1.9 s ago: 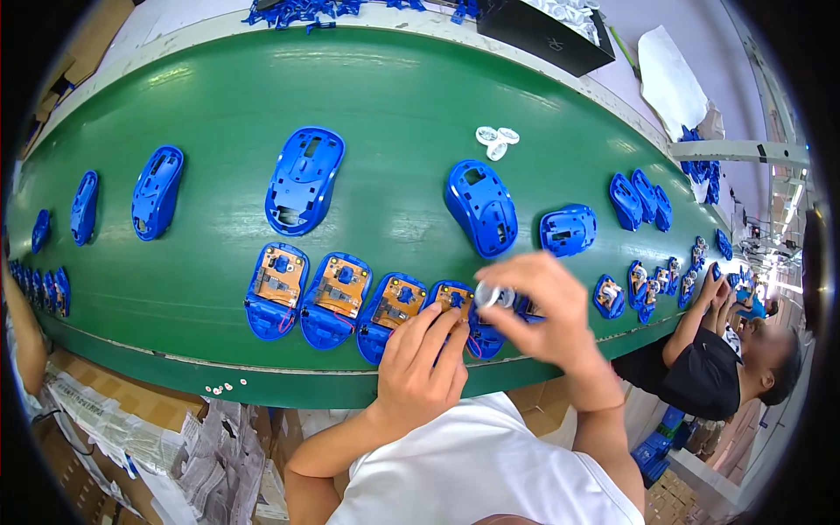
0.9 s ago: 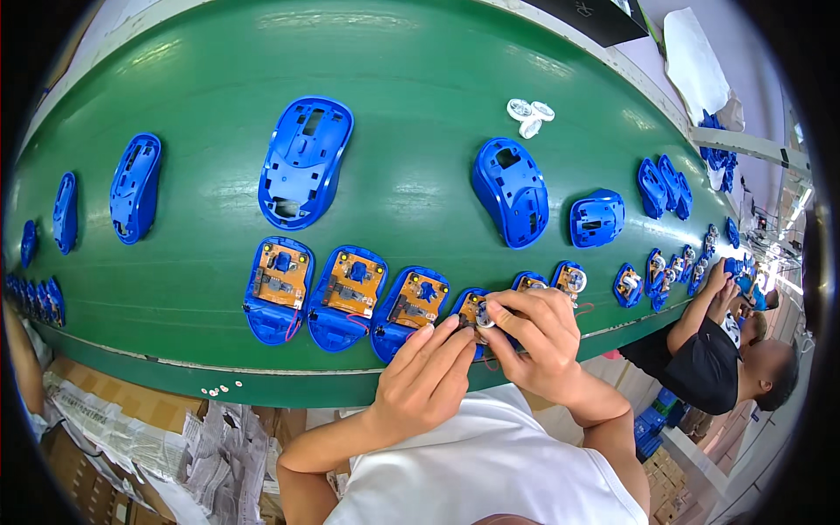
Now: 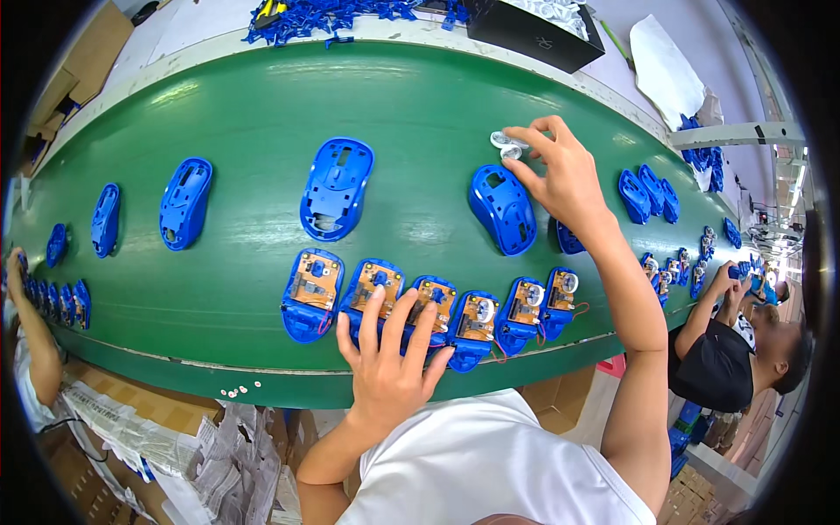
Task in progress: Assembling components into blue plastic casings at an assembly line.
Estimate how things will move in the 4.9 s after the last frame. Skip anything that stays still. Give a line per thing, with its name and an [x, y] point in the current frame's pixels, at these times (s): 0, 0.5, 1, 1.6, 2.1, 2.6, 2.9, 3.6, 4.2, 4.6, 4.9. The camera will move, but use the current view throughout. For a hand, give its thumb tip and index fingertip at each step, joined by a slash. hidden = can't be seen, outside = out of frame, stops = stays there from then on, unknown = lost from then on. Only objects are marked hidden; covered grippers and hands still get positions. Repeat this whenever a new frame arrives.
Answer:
white scroll wheel: [520, 139] [515, 233] [446, 304] [441, 297] stops
white scroll wheel: [511, 152] [511, 152] [511, 152] [511, 152] [511, 152] [511, 152] [511, 152] [511, 152] [522, 154] [398, 275] [375, 266]
left hand: [441, 344]/[430, 309] [437, 349]/[431, 317] [440, 347]/[436, 318] [448, 344]/[439, 318] [442, 346]/[440, 317] [440, 348]/[439, 313] [436, 350]/[439, 315] [425, 355]/[436, 319] [395, 367]/[409, 343] [399, 358]/[410, 329] [403, 357]/[413, 332]
right hand: [516, 165]/[511, 138] [512, 242]/[507, 209] [453, 318]/[443, 293] [455, 315]/[445, 289] [453, 298]/[444, 267] [452, 305]/[441, 274] [449, 307]/[440, 281] [451, 316]/[442, 287] [526, 171]/[527, 148] [423, 292]/[408, 264] [414, 288]/[400, 256]

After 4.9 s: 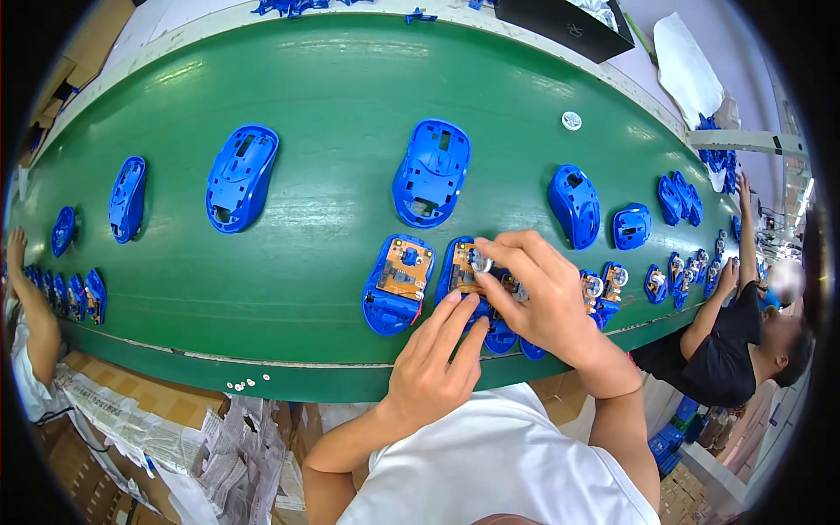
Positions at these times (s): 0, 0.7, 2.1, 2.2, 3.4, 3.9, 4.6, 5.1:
white scroll wheel: [480, 260] [502, 261] stops
white scroll wheel: [571, 121] [571, 121] [433, 276] [434, 274] [357, 267] [456, 263] [454, 276] [469, 264]
left hand: [467, 347]/[482, 322] [440, 366]/[454, 348] [437, 335]/[429, 297] [437, 336]/[430, 298] [429, 337]/[432, 305] [433, 337]/[438, 299] [433, 340]/[444, 302] [406, 328]/[408, 284]
right hand: [488, 279]/[482, 247] [556, 192]/[555, 147] [442, 283]/[440, 254] [442, 283]/[442, 256] [378, 272]/[371, 248] [468, 278]/[457, 256] [465, 283]/[453, 262] [497, 223]/[490, 208]

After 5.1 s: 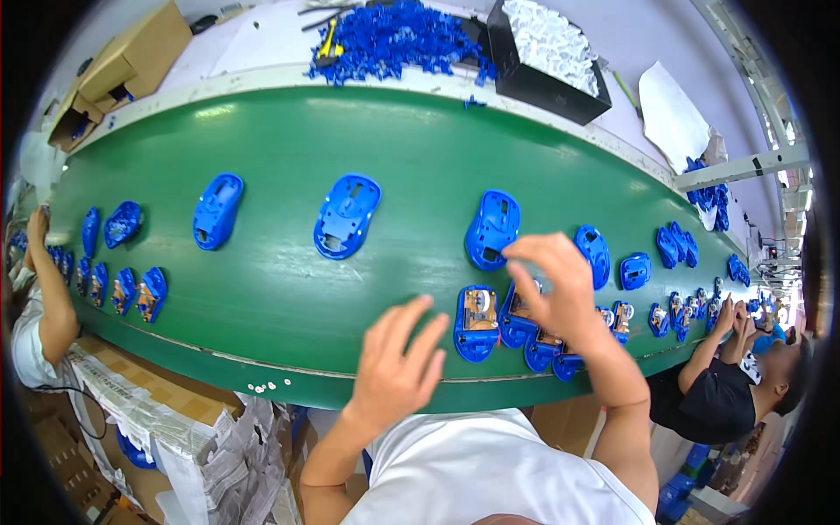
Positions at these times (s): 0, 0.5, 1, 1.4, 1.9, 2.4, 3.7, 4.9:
small blue plastic piece: [474, 102] [480, 107] [521, 137] [610, 215] hidden hidden hidden hidden
blue mouse base with circuit board: [152, 294] [152, 294] [152, 294] [152, 294] [185, 294] [184, 306] [184, 306] [237, 307]
blue mouse base with circuit board: [125, 290] [125, 290] [125, 290] [125, 290] [125, 290] [144, 303] [173, 276] [173, 276]
blue mouse base with circuit board: [100, 285] [100, 285] [100, 285] [100, 285] [100, 285] [100, 285] [130, 270] [201, 298]
blue mouse base with circuit board: [83, 276] [83, 276] [83, 276] [83, 276] [83, 276] [83, 276] hidden [174, 285]
left hand: [436, 353]/[442, 314] [368, 251]/[358, 201] [392, 225]/[353, 171] [248, 259]/[221, 235] [200, 281]/[170, 278] [171, 261]/[150, 266] [111, 237]/[107, 253] [205, 265]/[171, 260]
right hand: [513, 267]/[509, 255] [479, 111]/[477, 102] [516, 140]/[510, 129] [608, 209]/[606, 200] [610, 55]/[609, 53] [579, 68]/[580, 67] [590, 79]/[588, 79] [583, 58]/[579, 42]

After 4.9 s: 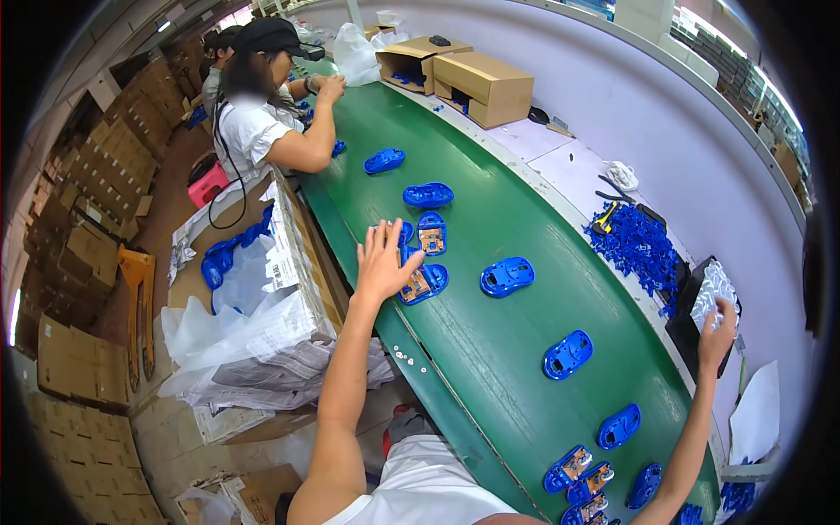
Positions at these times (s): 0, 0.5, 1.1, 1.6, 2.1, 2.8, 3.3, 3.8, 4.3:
blue mouse top shell: [428, 196] [430, 201] [458, 197] [551, 334] stops
blue mouse base with circuit board: [423, 283] [445, 310] [463, 338] [465, 342] [440, 304] [425, 290] stops
blue mouse base with circuit board: [432, 234] [432, 234] [432, 234] [464, 244] [491, 260] [518, 411] [538, 431] [542, 438] [526, 447]
blue mouse base with circuit board: [407, 257] [433, 282] [455, 306] [442, 313] [408, 267] [423, 254] stops
blue mouse base with circuit board: [400, 234] [419, 253] [448, 275] [449, 281] [449, 267] [490, 340] [511, 399] [505, 416] [512, 422]
left hand: [418, 246]/[398, 221] [447, 282]/[436, 254] [473, 313]/[469, 282] [482, 353]/[474, 313] [430, 296]/[450, 280] [458, 365]/[481, 357] [487, 424]/[511, 412] [481, 437]/[510, 413] [455, 384]/[465, 350]
right hand: [712, 313]/[717, 300] [462, 212]/[450, 191] [485, 205]/[487, 208] [466, 261]/[471, 238] [503, 265]/[509, 240] [521, 422]/[511, 410] [530, 465]/[544, 440] [529, 457]/[557, 445] [523, 462]/[543, 450]

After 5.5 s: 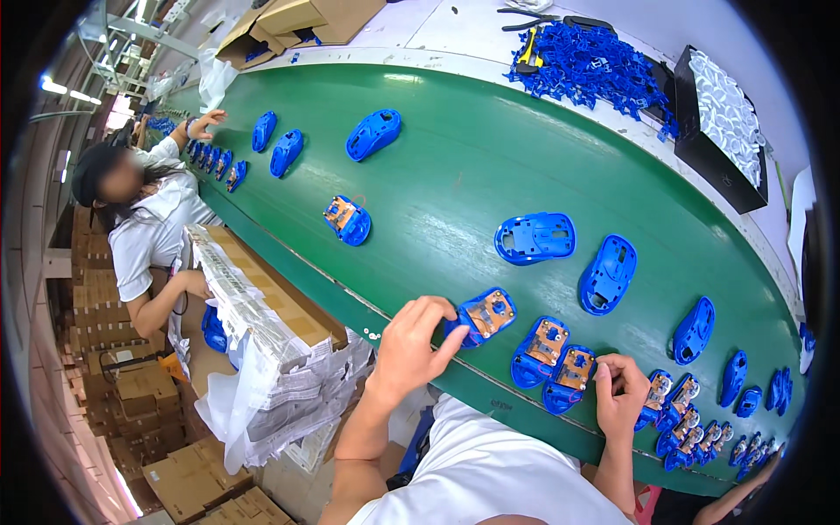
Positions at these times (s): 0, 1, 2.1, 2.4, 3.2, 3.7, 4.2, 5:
blue mouse base with circuit board: [482, 316] [520, 347] stops
blue mouse base with circuit board: [348, 219] [443, 275] [468, 316] [467, 313] [481, 327] stops
handful of white scroll wheels: hidden hidden hidden [722, 101] [532, 418] [534, 416] [528, 436] [521, 435]
white scroll wheel: hidden hidden hidden hidden [575, 423] [570, 410] [592, 383] [594, 378]
left hand: [446, 316]/[439, 299] [421, 285]/[420, 249] [475, 331]/[476, 303] [469, 332]/[477, 309] [542, 382]/[564, 396] [559, 410]/[581, 403] [549, 440]/[566, 443] [544, 435]/[548, 448]
right hand: [599, 371]/[599, 365] [599, 362]/[600, 354] [684, 123]/[689, 115] [714, 92]/[714, 94] [545, 428]/[549, 406] [554, 421]/[572, 391] [587, 394]/[602, 375] [591, 384]/[599, 364]

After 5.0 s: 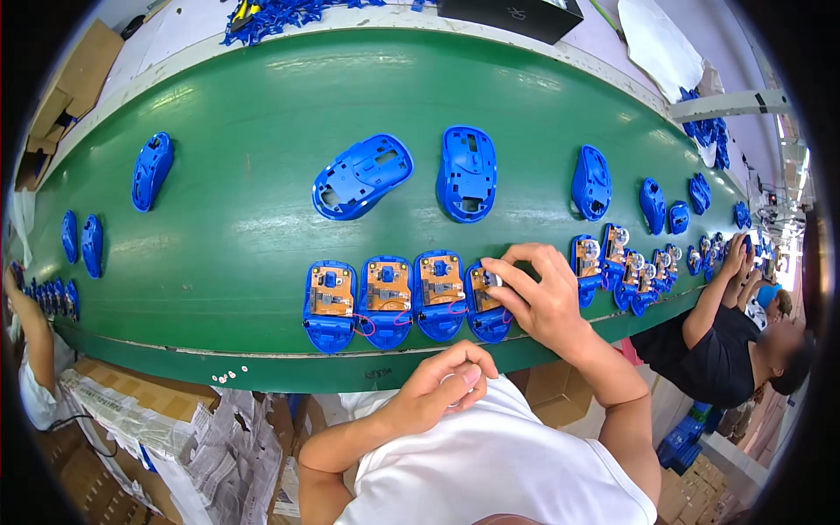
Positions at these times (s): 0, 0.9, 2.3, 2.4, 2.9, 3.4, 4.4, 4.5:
handful of white scroll wheels: [455, 382] [450, 375] [430, 379] [429, 380] [423, 400] [413, 404] [398, 372] [395, 373]
white scroll wheel: hidden [453, 357] [460, 275] [458, 281] [452, 282] [446, 285] stops
left hand: [478, 368]/[494, 376] [438, 347]/[457, 349] [455, 383]/[467, 369] [454, 380]/[465, 367] [439, 377]/[460, 366] [426, 382]/[454, 372] [400, 353]/[397, 284] [392, 354]/[395, 286]
right hand: [493, 288]/[487, 264] [458, 379]/[452, 357] [463, 293]/[458, 266] [464, 296]/[457, 268] [464, 278]/[451, 245] [458, 284]/[449, 265] [406, 395]/[383, 362] [401, 386]/[385, 354]

